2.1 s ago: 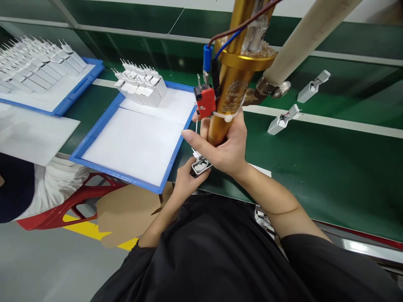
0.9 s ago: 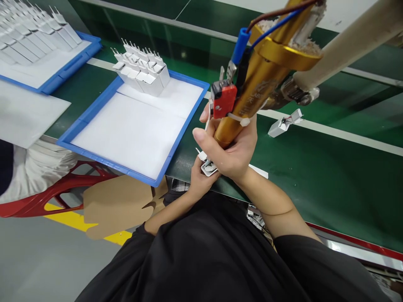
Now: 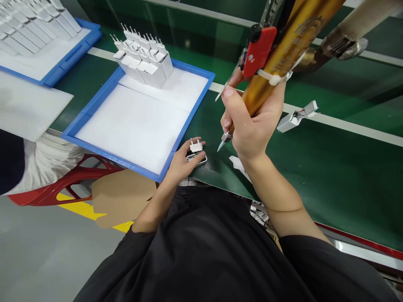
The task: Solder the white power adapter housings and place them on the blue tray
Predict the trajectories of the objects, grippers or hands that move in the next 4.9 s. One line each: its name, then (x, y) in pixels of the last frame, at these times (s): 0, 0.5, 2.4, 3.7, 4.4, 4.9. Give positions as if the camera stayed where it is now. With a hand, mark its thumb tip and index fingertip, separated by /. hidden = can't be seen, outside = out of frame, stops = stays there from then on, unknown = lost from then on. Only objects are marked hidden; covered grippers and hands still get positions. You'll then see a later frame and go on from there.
gold dispensing gun: (286, 49) (292, 42) (289, 30) (263, 65) (258, 65) (263, 66)
white power adapter: (196, 154) (202, 153) hidden (157, 92) stops
right hand: (231, 92)/(245, 75) (232, 88)/(245, 64) (261, 54)/(268, 52) (201, 117)/(218, 96) (210, 111)/(220, 96) (199, 118)/(216, 99)

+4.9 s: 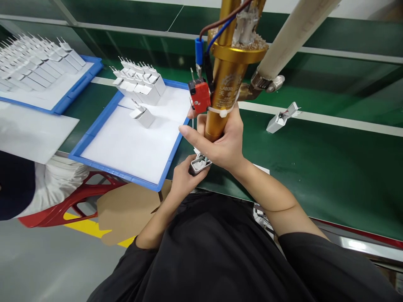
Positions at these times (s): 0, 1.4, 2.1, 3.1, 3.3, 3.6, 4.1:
gold dispensing gun: (227, 86) (236, 73) (243, 67) (244, 61) (243, 65) stops
white power adapter: (200, 164) (197, 161) (199, 162) (202, 163) (177, 151) (149, 121) (129, 120)
left hand: (209, 169)/(202, 164) (205, 162)/(197, 160) (207, 166)/(203, 155) (208, 172)/(204, 156) (188, 154)/(179, 139) (160, 126)/(150, 113) (138, 114)/(134, 101)
right hand: (181, 132)/(196, 114) (209, 111)/(211, 99) (209, 101)/(219, 85) (210, 95)/(218, 76) (206, 98)/(218, 85) (205, 103)/(219, 95) (205, 102)/(221, 94)

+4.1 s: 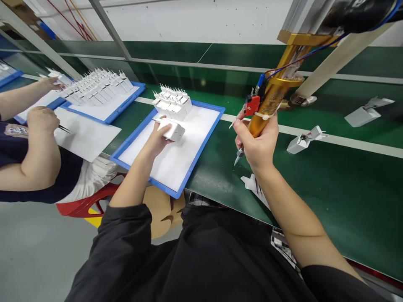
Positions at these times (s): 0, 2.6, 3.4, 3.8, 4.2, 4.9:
gold dispensing gun: (272, 97) (330, 87) (283, 85) (258, 118) stops
white power adapter: (176, 128) hidden (160, 111) stops
white power adapter: (170, 132) hidden (155, 112) stops
white power adapter: (365, 113) (384, 82) (224, 176) (219, 173) stops
left hand: (172, 126)/(169, 116) (260, 100)/(254, 85) (213, 173)/(212, 160) (226, 181)/(220, 169) stops
right hand: (236, 122)/(250, 116) (288, 110)/(294, 121) (248, 109)/(257, 101) (217, 142)/(234, 126) (218, 143)/(233, 130) (227, 140)/(239, 131)

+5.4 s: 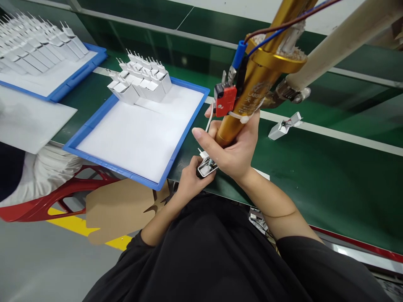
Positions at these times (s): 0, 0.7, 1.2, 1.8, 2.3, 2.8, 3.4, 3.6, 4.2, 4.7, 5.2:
gold dispensing gun: (252, 94) (253, 96) (265, 86) (348, 125) stops
white power adapter: (207, 165) (210, 168) (208, 162) (222, 172) (225, 170) (226, 170) (222, 171) (222, 171) (222, 172) (225, 183) (227, 179)
black tweezers: (241, 165) (241, 165) (241, 165) (241, 165) (246, 160) (259, 192) (241, 201) (243, 196) (252, 200) (262, 176) (274, 186)
left hand: (213, 173)/(206, 166) (222, 173)/(211, 162) (215, 169)/(208, 158) (226, 172)/(225, 166) (230, 178)/(225, 165) (232, 176)/(225, 163) (231, 178)/(221, 163) (232, 180)/(221, 165) (232, 182)/(219, 169) (228, 192)/(225, 176) (230, 189)/(227, 173)
right hand: (197, 132)/(222, 116) (207, 129)/(224, 120) (234, 115)/(242, 106) (300, 164)/(334, 147) (243, 157)/(247, 161) (245, 194)/(249, 187) (230, 193)/(229, 189) (233, 194)/(230, 189) (235, 194)/(236, 187) (247, 183)/(253, 180) (255, 188)/(260, 185)

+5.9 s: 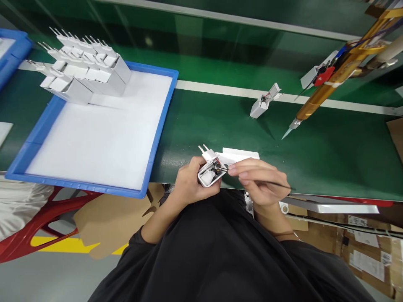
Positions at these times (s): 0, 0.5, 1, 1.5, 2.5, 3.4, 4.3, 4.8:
gold dispensing gun: (339, 77) (339, 77) (339, 77) (339, 77) (338, 71) hidden (344, 34) (302, 42)
white power adapter: (211, 170) (209, 169) (210, 169) (187, 161) (186, 160) (103, 119) (106, 121) (106, 121)
white power adapter: (312, 77) (312, 77) (312, 77) (312, 77) (312, 77) (312, 77) (235, 53) (189, 155)
black tweezers: (255, 179) (243, 197) (251, 188) (243, 150) (229, 154) stops
left hand: (216, 178)/(208, 165) (219, 177)/(209, 165) (215, 179)/(207, 166) (191, 167)/(187, 156) (192, 163)/(191, 150) (118, 118)/(91, 108) (229, 72)/(224, 45) (189, 168)/(187, 136)
right hand: (238, 179)/(240, 175) (226, 190)/(222, 186) (232, 189)/(233, 188) (243, 154)/(228, 154) (297, 121)/(318, 97) unknown

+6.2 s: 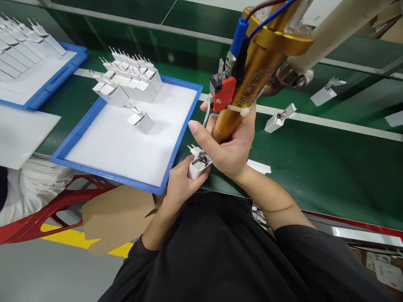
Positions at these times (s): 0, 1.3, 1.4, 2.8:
gold dispensing gun: (252, 84) (257, 92) (259, 94) (262, 62)
white power adapter: (198, 164) (209, 166) (210, 165) (206, 161)
left hand: (206, 169)/(200, 161) (219, 171)/(212, 158) (219, 171)/(212, 158) (208, 167)/(207, 146)
right hand: (195, 127)/(220, 101) (197, 136)/(215, 101) (198, 139)/(216, 101) (234, 94)/(235, 80)

